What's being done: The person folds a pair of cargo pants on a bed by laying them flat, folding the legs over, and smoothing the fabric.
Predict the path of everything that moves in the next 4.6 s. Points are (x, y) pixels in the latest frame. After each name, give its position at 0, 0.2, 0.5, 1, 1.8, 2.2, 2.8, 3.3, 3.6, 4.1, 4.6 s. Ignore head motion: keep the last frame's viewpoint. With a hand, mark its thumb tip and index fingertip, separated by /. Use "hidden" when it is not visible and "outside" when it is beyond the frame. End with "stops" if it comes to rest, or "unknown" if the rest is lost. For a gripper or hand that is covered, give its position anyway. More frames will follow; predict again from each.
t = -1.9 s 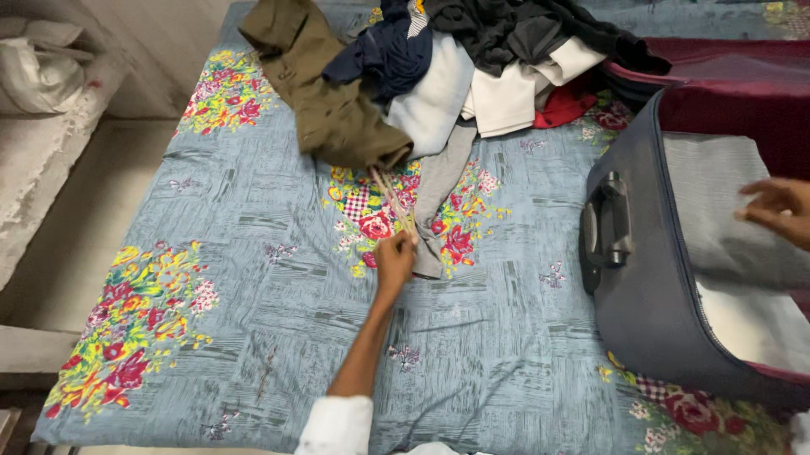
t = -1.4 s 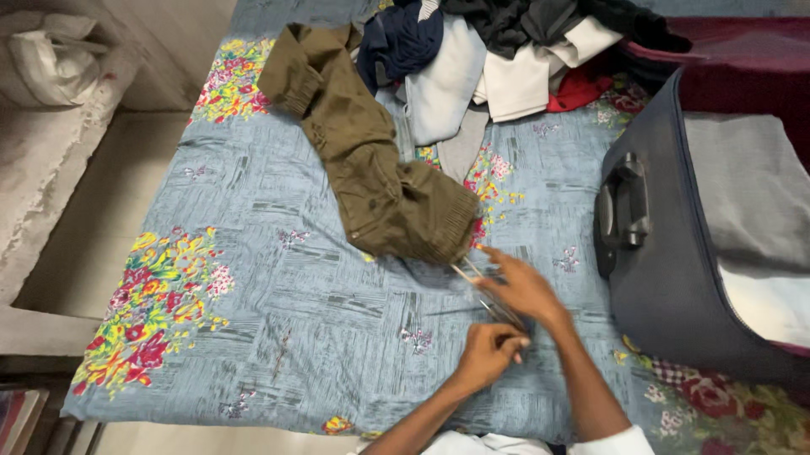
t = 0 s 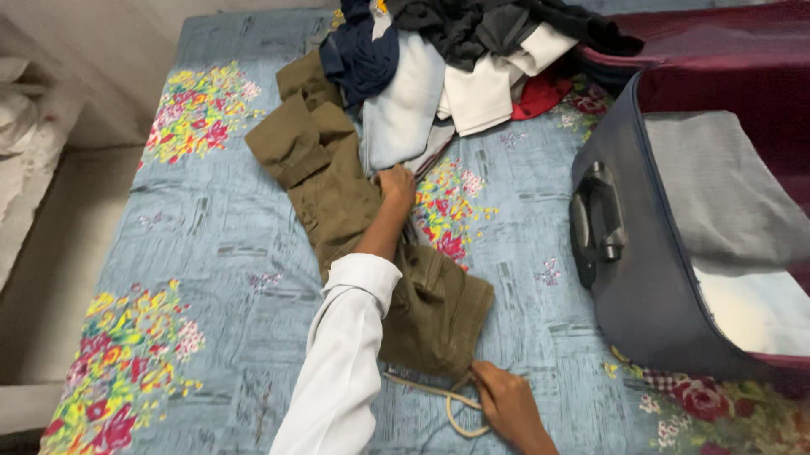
olive green cargo pants: (348, 225) (338, 212) (366, 209) (366, 237) (365, 229) (366, 231) (359, 226) (341, 228) (341, 231) (344, 231) (344, 224)
grey garment with striped trim: (428, 152) (428, 151) (399, 142) (393, 135) stops
left hand: (407, 184)/(403, 175) (397, 162)/(397, 160) (375, 130)/(365, 111) (407, 162)/(404, 139) (360, 320)/(365, 301) (412, 349)/(403, 309) (397, 313)/(367, 271) (441, 298)/(359, 239) (441, 291)/(400, 241) (431, 285)/(407, 242) (403, 288)/(356, 252)
right hand: (481, 382)/(476, 365) (481, 370)/(482, 351) (469, 293)/(470, 266) (458, 275)/(462, 253) (463, 324)/(492, 280) (488, 331)/(498, 304) (465, 340)/(476, 297) (459, 319)/(467, 281) (453, 315)/(464, 270) (466, 304)/(471, 266) (458, 306)/(471, 270)

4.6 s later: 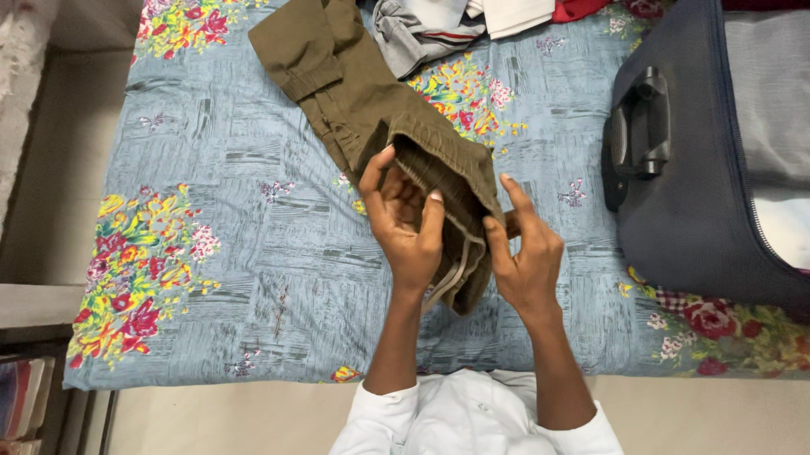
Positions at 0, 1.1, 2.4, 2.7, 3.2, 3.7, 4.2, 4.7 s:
olive green cargo pants: (371, 120) (378, 126) (380, 129) (376, 125) (379, 127) (391, 127) (407, 139) (407, 136)
left hand: (434, 193)/(385, 151) (462, 192)/(425, 148) (472, 192)/(425, 153) (464, 164)/(450, 129) (490, 160)/(493, 135) (538, 140)/(540, 114) (509, 196)/(512, 159) (513, 179)/(529, 146)
right hand: (490, 216)/(505, 180) (506, 190)/(519, 181) (500, 207)/(507, 187) (507, 208)/(514, 190) (501, 194)/(517, 165) (531, 198)/(542, 178) (542, 177)/(537, 170) (532, 225)/(552, 203)

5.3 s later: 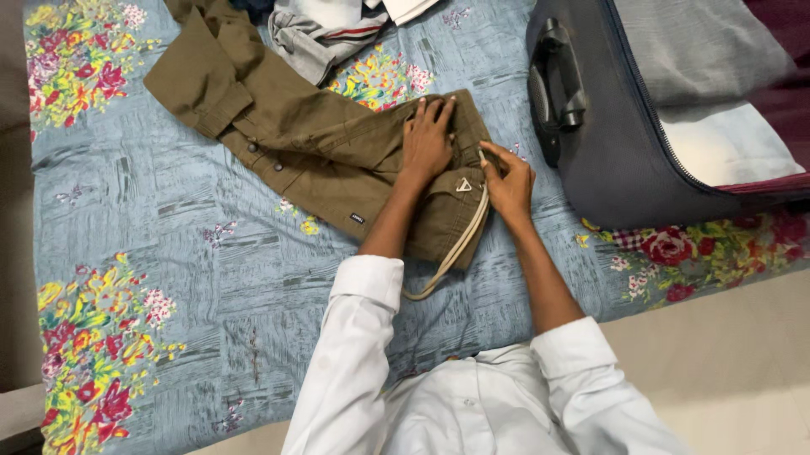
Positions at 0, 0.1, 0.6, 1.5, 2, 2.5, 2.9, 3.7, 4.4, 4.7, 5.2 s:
olive green cargo pants: (335, 149) (338, 142) (335, 140) (346, 151) (359, 148) (373, 142) (381, 142) (369, 143) (346, 147) (349, 151) (348, 154)
left hand: (450, 137)/(450, 98) (455, 133)/(447, 91) (467, 133)/(456, 98) (468, 130)/(453, 96) (471, 123)/(461, 85) (479, 119)/(475, 82) (506, 155)/(500, 128) (499, 161)/(495, 136) (370, 198)/(336, 190) (367, 210)/(342, 190) (388, 219)/(386, 193)
right hand: (483, 164)/(484, 143) (483, 153)/(484, 133) (491, 167)/(491, 151) (498, 230)/(497, 200) (515, 227)/(514, 199) (516, 233)/(518, 201) (519, 228)/(522, 202) (513, 217)/(511, 201) (447, 215)/(453, 206) (443, 217)/(447, 189) (454, 207)/(448, 191)

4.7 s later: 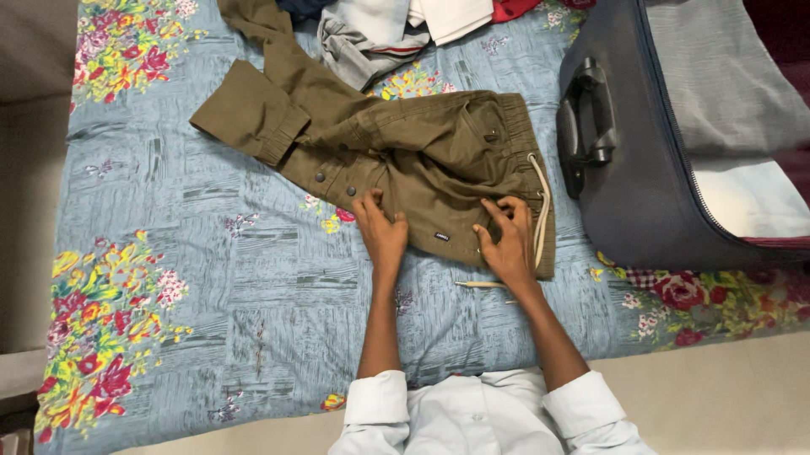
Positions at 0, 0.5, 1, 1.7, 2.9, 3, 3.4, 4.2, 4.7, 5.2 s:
olive green cargo pants: (392, 154) (393, 156) (395, 153) (393, 161) (389, 169) (393, 169) (395, 164) (396, 170) (401, 169) (405, 176)
left hand: (400, 214)/(379, 191) (422, 224)/(424, 199) (433, 216)/(424, 209) (425, 225)/(418, 221) (392, 214)/(364, 196) (390, 214)/(362, 196) (386, 205)/(373, 208) (333, 208)/(298, 202) (307, 209)/(300, 210) (307, 262)/(300, 268)
right hand: (476, 229)/(484, 202) (489, 221)/(485, 204) (484, 225)/(481, 207) (481, 227)/(482, 211) (430, 249)/(433, 241) (428, 248)/(432, 238) (394, 236)/(394, 209) (401, 241)/(403, 230) (401, 242)/(404, 228) (409, 238)/(408, 227)

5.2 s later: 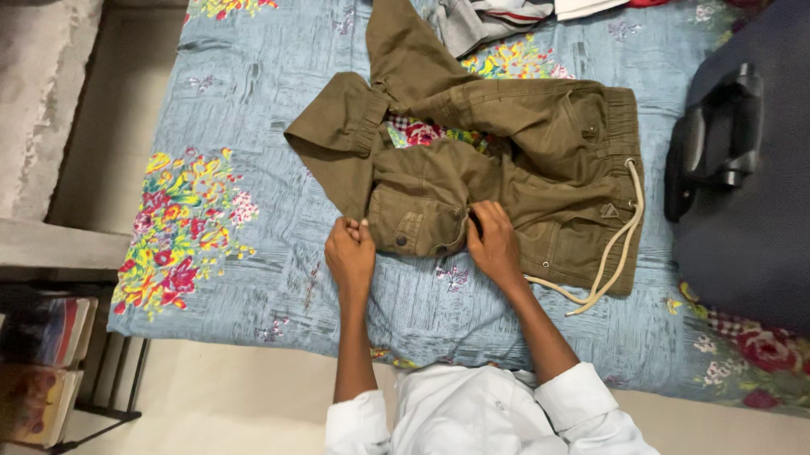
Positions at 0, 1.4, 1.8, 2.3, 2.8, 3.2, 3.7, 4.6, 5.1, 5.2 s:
olive green cargo pants: (481, 154) (484, 161) (479, 163) (479, 160) (466, 155) (463, 154) (466, 156) (473, 157) (456, 157) (459, 157)
left hand: (363, 222)/(355, 226) (354, 208)/(339, 182) (359, 186)/(344, 180) (376, 193)/(358, 173) (310, 175)/(283, 155) (425, 231)/(423, 210) (475, 256)/(476, 230) (492, 241)/(490, 231) (523, 137)/(507, 116) (528, 131)/(513, 102)
right hand: (471, 219)/(473, 208) (386, 217)/(391, 181) (386, 217)/(391, 182) (389, 216)/(390, 184) (388, 230)/(387, 201) (434, 235)/(437, 215) (531, 272)/(542, 241) (595, 230)/(594, 220) (605, 167)/(612, 146) (603, 169)/(614, 146)

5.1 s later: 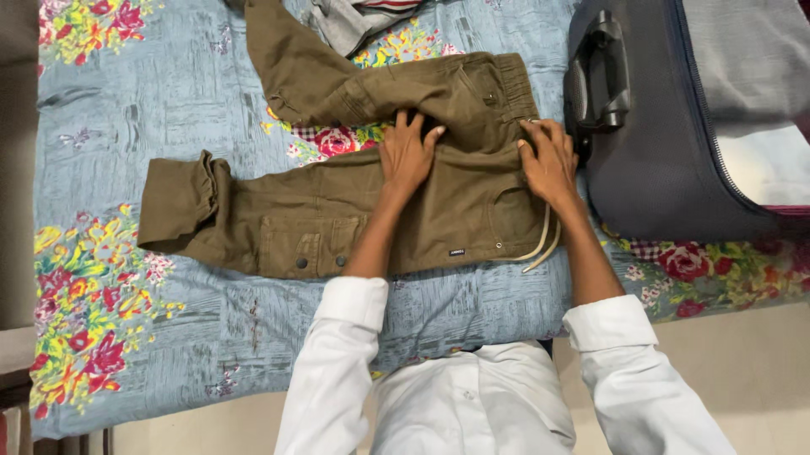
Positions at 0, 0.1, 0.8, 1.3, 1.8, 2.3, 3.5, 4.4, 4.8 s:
olive green cargo pants: (380, 162) (383, 162) (388, 154) (395, 153) (395, 154) (394, 153) (398, 153) (401, 152) (403, 148)
left hand: (440, 130)/(421, 111) (444, 123)/(423, 97) (449, 175)/(437, 145) (450, 177)/(440, 146) (450, 178)/(440, 146) (452, 179)/(440, 148) (475, 206)/(458, 167) (473, 211)/(459, 170) (476, 205)/(460, 172)
right hand: (522, 146)/(525, 124) (521, 148)/(526, 123) (525, 152)/(533, 135) (528, 156)/(533, 143) (529, 157)/(529, 143) (523, 164)/(516, 141) (501, 201)/(510, 165) (483, 199)/(487, 180) (420, 261)/(409, 235)

